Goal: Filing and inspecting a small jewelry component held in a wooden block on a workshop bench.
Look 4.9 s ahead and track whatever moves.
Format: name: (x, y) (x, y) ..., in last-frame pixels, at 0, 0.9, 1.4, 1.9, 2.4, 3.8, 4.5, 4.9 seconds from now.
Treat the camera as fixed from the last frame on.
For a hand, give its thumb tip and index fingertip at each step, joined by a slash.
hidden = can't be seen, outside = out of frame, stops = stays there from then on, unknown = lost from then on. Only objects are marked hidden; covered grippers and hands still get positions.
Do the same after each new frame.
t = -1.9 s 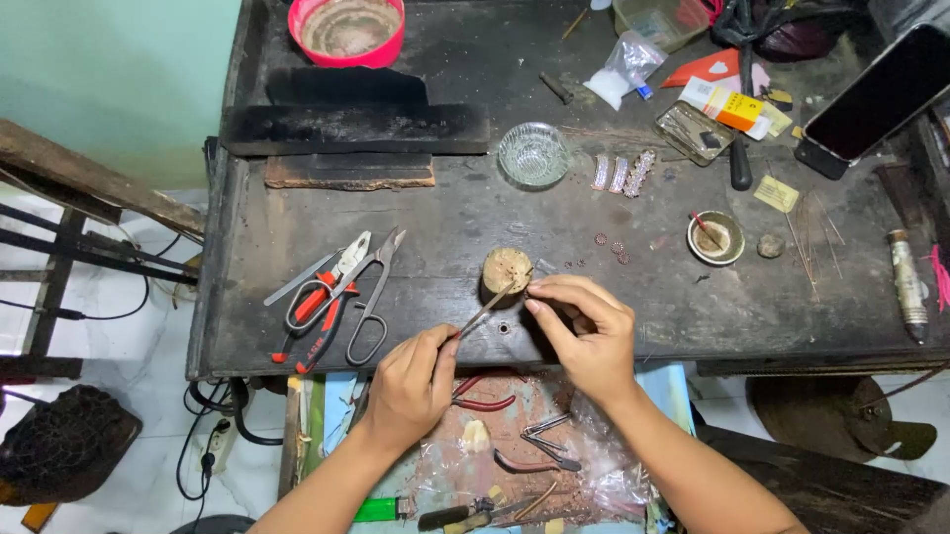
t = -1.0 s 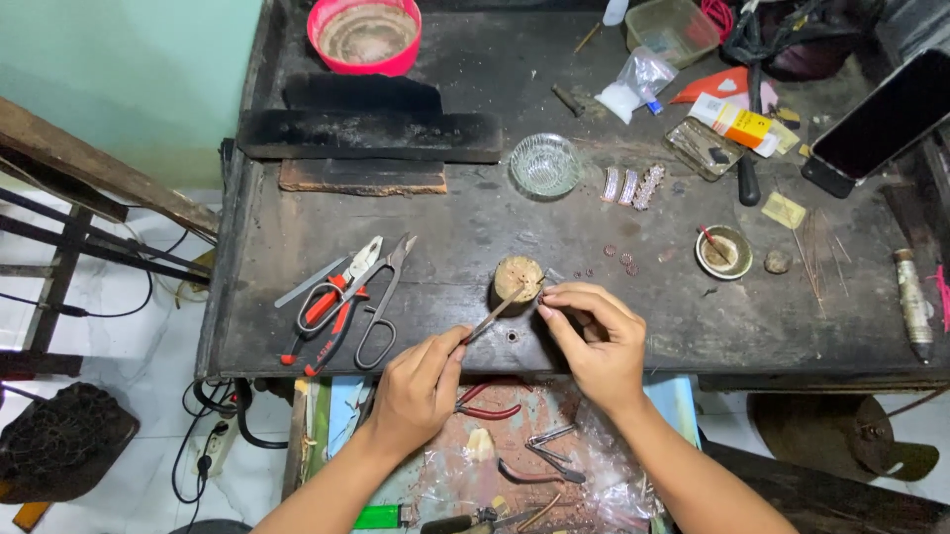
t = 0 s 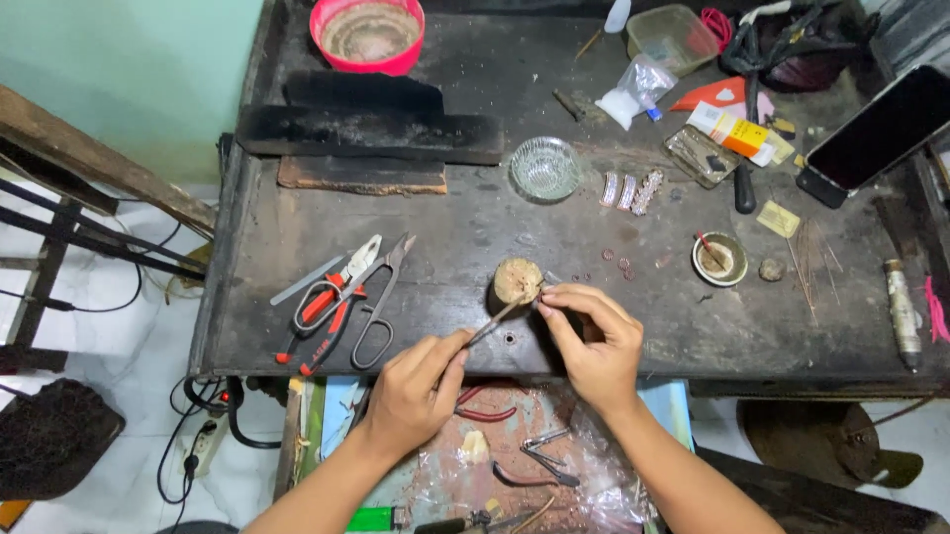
thin metal needle file: (488, 326) (495, 328) (520, 321) (521, 319) (523, 308) stops
left hand: (463, 357)/(469, 335) (483, 376)/(488, 338) (517, 349)/(524, 318) (520, 358)/(522, 318) (522, 339)/(528, 307) (524, 343)/(534, 325) (521, 353)/(531, 348) (519, 348)/(528, 336)
right hand: (542, 305)/(545, 304) (545, 295)/(544, 295) (545, 292)/(541, 297) (546, 290)/(543, 293) (543, 290)/(543, 290) (547, 289)/(544, 294) (541, 285)/(540, 293) (540, 286)/(538, 292)

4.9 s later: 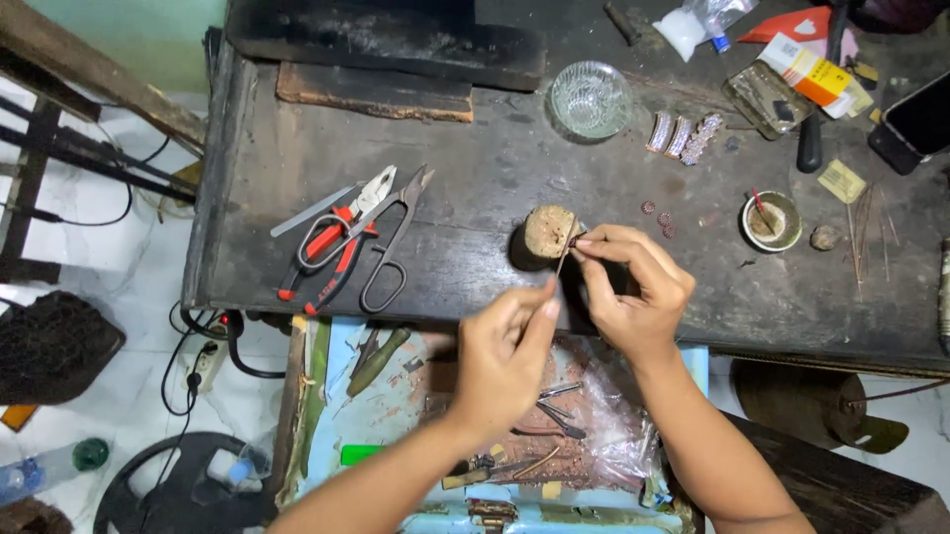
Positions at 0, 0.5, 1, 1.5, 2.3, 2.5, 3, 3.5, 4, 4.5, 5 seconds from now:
thin metal needle file: (560, 268) (566, 244) (562, 263) (559, 269) (556, 273) (557, 273) (562, 259) (564, 248) (563, 262) (569, 236) (563, 264)
left hand: (553, 309)/(563, 297) (563, 273)/(574, 266) (558, 292)/(570, 280) (555, 308)/(566, 296) (546, 299)/(558, 271) (545, 304)/(557, 276) (551, 285)/(563, 251) (553, 288)/(568, 267) (556, 280)/(568, 265) (561, 264)/(580, 252) (561, 261)/(578, 249)

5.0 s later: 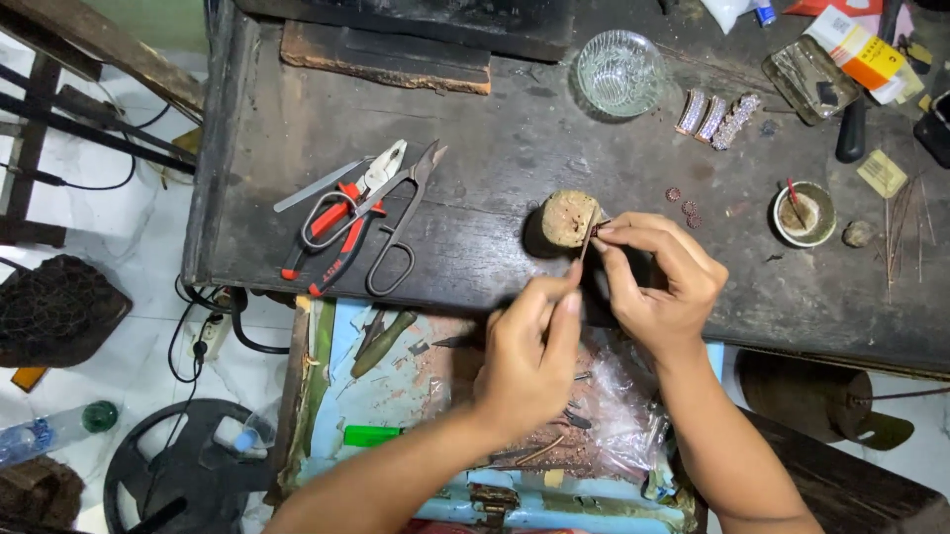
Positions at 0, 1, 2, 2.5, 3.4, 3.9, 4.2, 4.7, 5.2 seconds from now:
thin metal needle file: (582, 255) (587, 222) (566, 275) (568, 275) (571, 258) (573, 248) (577, 228) (574, 243) (574, 245)
small copper jewelry component: (595, 233) (594, 231) (640, 280) (635, 267) (592, 232) stops
left hand: (580, 252)/(599, 239) (576, 252)/(597, 242) (546, 338)/(557, 301) (550, 334)/(557, 297) (558, 304)/(572, 272) (559, 292)/(574, 276) (567, 265)/(583, 250) (570, 271)/(583, 252) (557, 287)/(575, 269)
right hand: (604, 227)/(604, 238) (600, 228)/(601, 237) (641, 283)/(654, 286) (639, 271)/(651, 274) (605, 230)/(603, 236) (596, 226)/(599, 239) stops

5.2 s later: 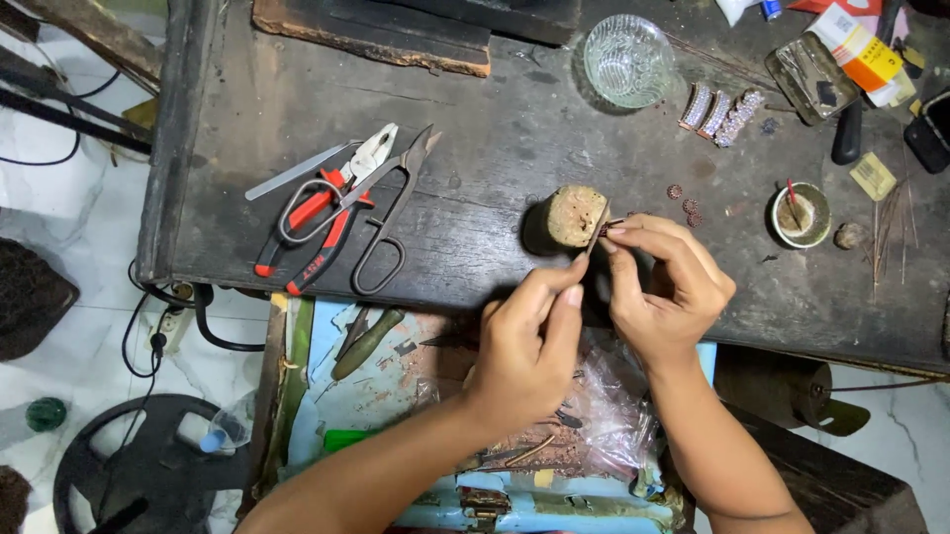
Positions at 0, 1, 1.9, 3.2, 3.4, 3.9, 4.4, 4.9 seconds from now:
thin metal needle file: (589, 249) (579, 255) (572, 247) (595, 245) (598, 241) (606, 241) (606, 236) (611, 226)
left hand: (570, 294)/(588, 275) (567, 305)/(581, 278) (556, 295)/(573, 275) (576, 291)/(597, 268) (581, 272)/(602, 249) (591, 275)/(611, 255) (591, 291)/(604, 269) (600, 267)/(612, 247)
right hand: (607, 226)/(613, 238) (616, 231)/(616, 237) (605, 229)/(610, 237) (628, 232)/(621, 241) stops

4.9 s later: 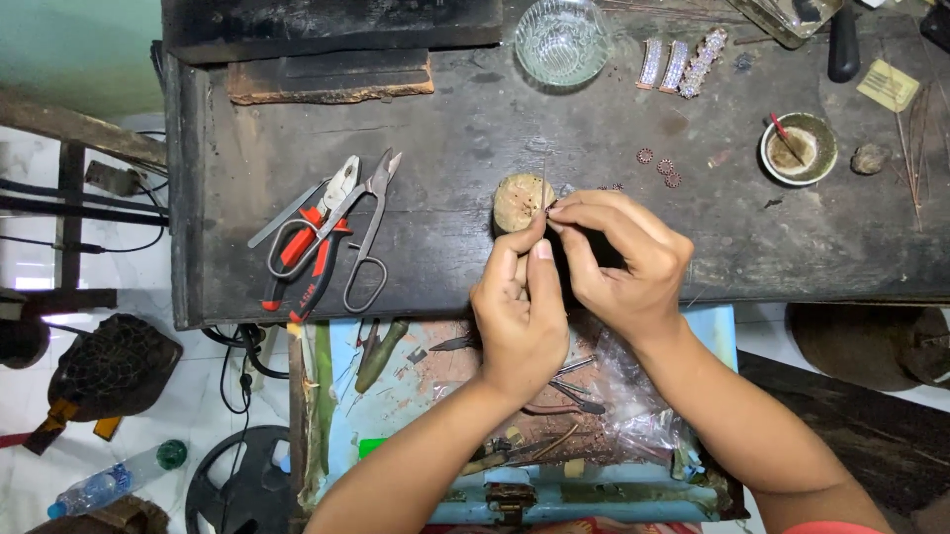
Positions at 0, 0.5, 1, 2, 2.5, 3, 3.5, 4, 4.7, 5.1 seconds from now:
thin metal needle file: (542, 205) (531, 221) (539, 216) (540, 264) (543, 260) (520, 257) (528, 249) (532, 234) (534, 212) (533, 231)
small copper jewelry component: (549, 215) (548, 214) (546, 214) (551, 329) (550, 325) (546, 218) stops
left hand: (538, 247)/(548, 224) (536, 268)/(544, 239) (532, 246)/(539, 217) (536, 338)/(530, 322) (534, 336)/(531, 320) (515, 308)/(520, 266) (520, 297)/(527, 257) (521, 272)/(533, 235) (521, 248)/(537, 214) (521, 266)/(536, 234)
right hand: (565, 210)/(554, 221) (560, 211)/(554, 221) (572, 210)/(557, 217) (561, 330)/(563, 323) (559, 331)/(562, 318) (552, 218)/(554, 221) (557, 207)/(557, 216) (554, 202)/(555, 219) stops

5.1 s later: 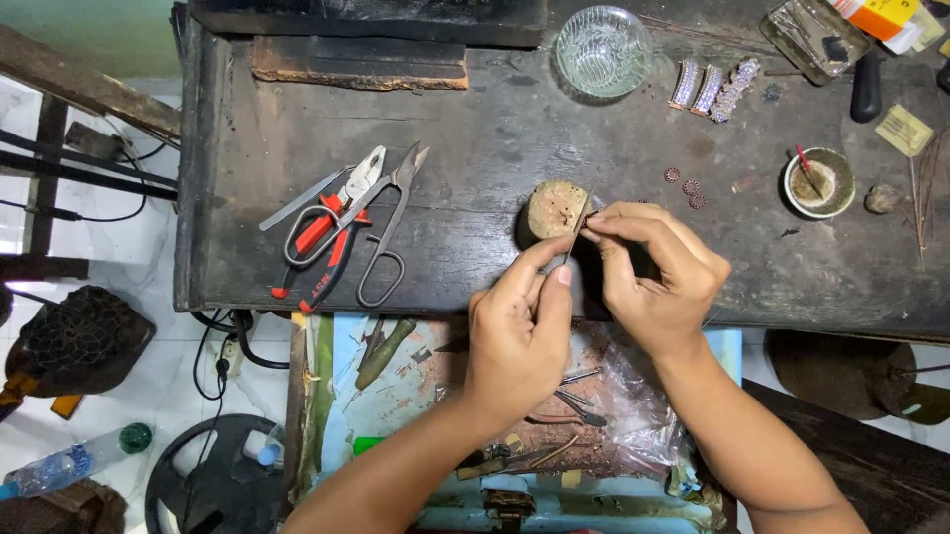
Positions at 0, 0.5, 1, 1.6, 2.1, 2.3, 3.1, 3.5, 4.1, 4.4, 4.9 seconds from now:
thin metal needle file: (573, 242) (581, 220) (568, 228) (587, 284) (594, 290) (594, 290) (590, 284) (553, 265) (564, 260) (562, 259) (568, 240)
small copper jewelry component: (585, 223) (586, 223) (594, 283) (589, 351) (592, 354) (593, 354) (586, 349) (585, 249) (580, 228) stops
left hand: (557, 276)/(575, 245) (561, 256)/(581, 224) (559, 293)/(581, 266) (572, 363)/(566, 343) (578, 369)/(571, 349) (579, 369)/(571, 349) (570, 359)/(563, 339) (544, 314)/(546, 280) (548, 306)/(557, 276) (544, 305)/(557, 272) (559, 274)/(574, 266)
right hand: (595, 215)/(590, 232) (599, 214)/(594, 232) (596, 283)/(602, 286) (599, 358)/(601, 347) (601, 359)/(599, 348) (602, 359)/(599, 345) (588, 360)/(595, 340) (588, 254)/(593, 258) (589, 226)/(588, 230) (592, 217)/(589, 232) (594, 219)/(590, 236)

